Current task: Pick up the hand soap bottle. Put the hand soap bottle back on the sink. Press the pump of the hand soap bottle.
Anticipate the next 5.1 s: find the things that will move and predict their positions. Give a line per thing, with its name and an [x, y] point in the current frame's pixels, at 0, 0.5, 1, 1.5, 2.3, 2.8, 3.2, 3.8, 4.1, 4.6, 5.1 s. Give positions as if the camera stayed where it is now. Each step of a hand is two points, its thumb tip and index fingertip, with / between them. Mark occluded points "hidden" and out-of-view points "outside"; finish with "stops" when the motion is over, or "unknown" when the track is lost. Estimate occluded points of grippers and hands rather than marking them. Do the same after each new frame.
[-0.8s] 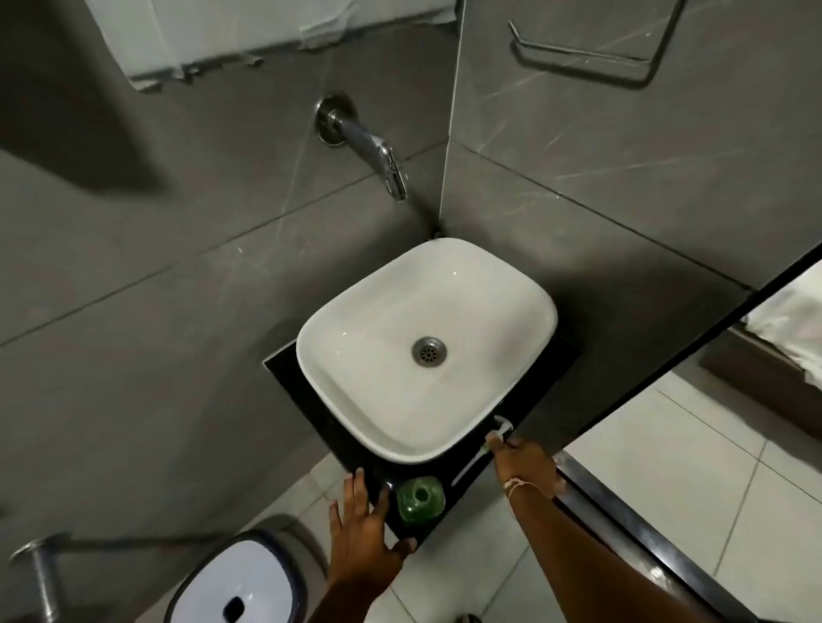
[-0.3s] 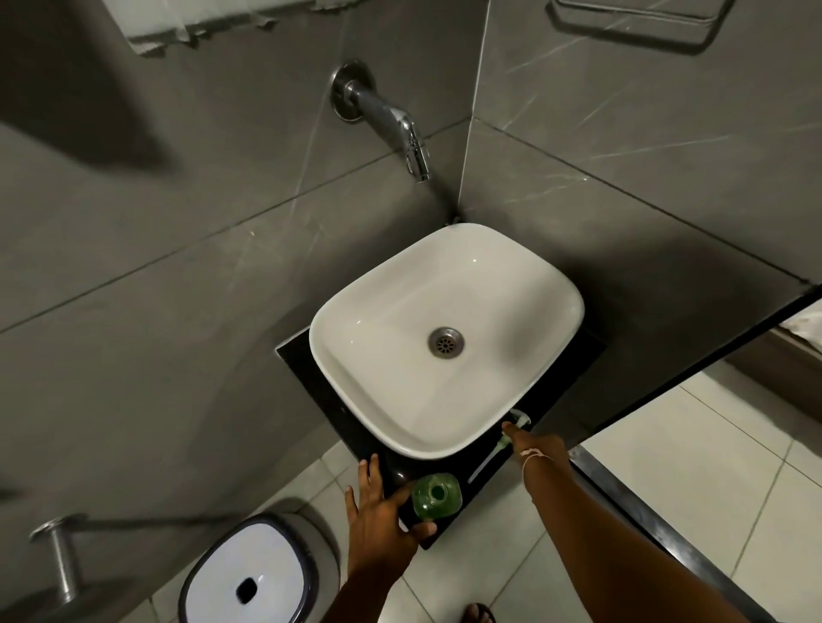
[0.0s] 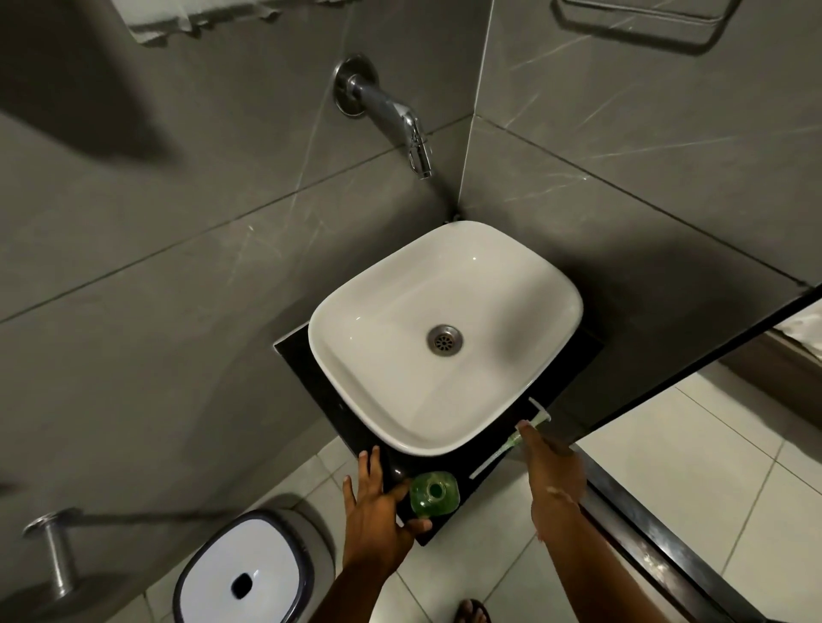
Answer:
white soap pump with dip tube: [520, 433] [463, 470] [436, 491] [438, 487] [439, 491] stops
left hand: [433, 523]/[418, 483] [433, 522]/[419, 476] [425, 521]/[416, 483] [422, 522]/[411, 492] [419, 522]/[410, 498] [415, 524]/[408, 503] [416, 523]/[409, 497] [416, 525]/[408, 499] [419, 525]/[407, 499] [413, 527]/[408, 502] [419, 525]/[410, 492]
right hand: [522, 421]/[519, 447] [453, 483]/[469, 463] [421, 505]/[438, 474] [411, 502]/[447, 496] [407, 504]/[436, 492] [409, 506]/[431, 480] [406, 506]/[431, 481] [408, 505]/[435, 483] [417, 507]/[429, 480] [406, 508]/[431, 489] [419, 510]/[429, 482]

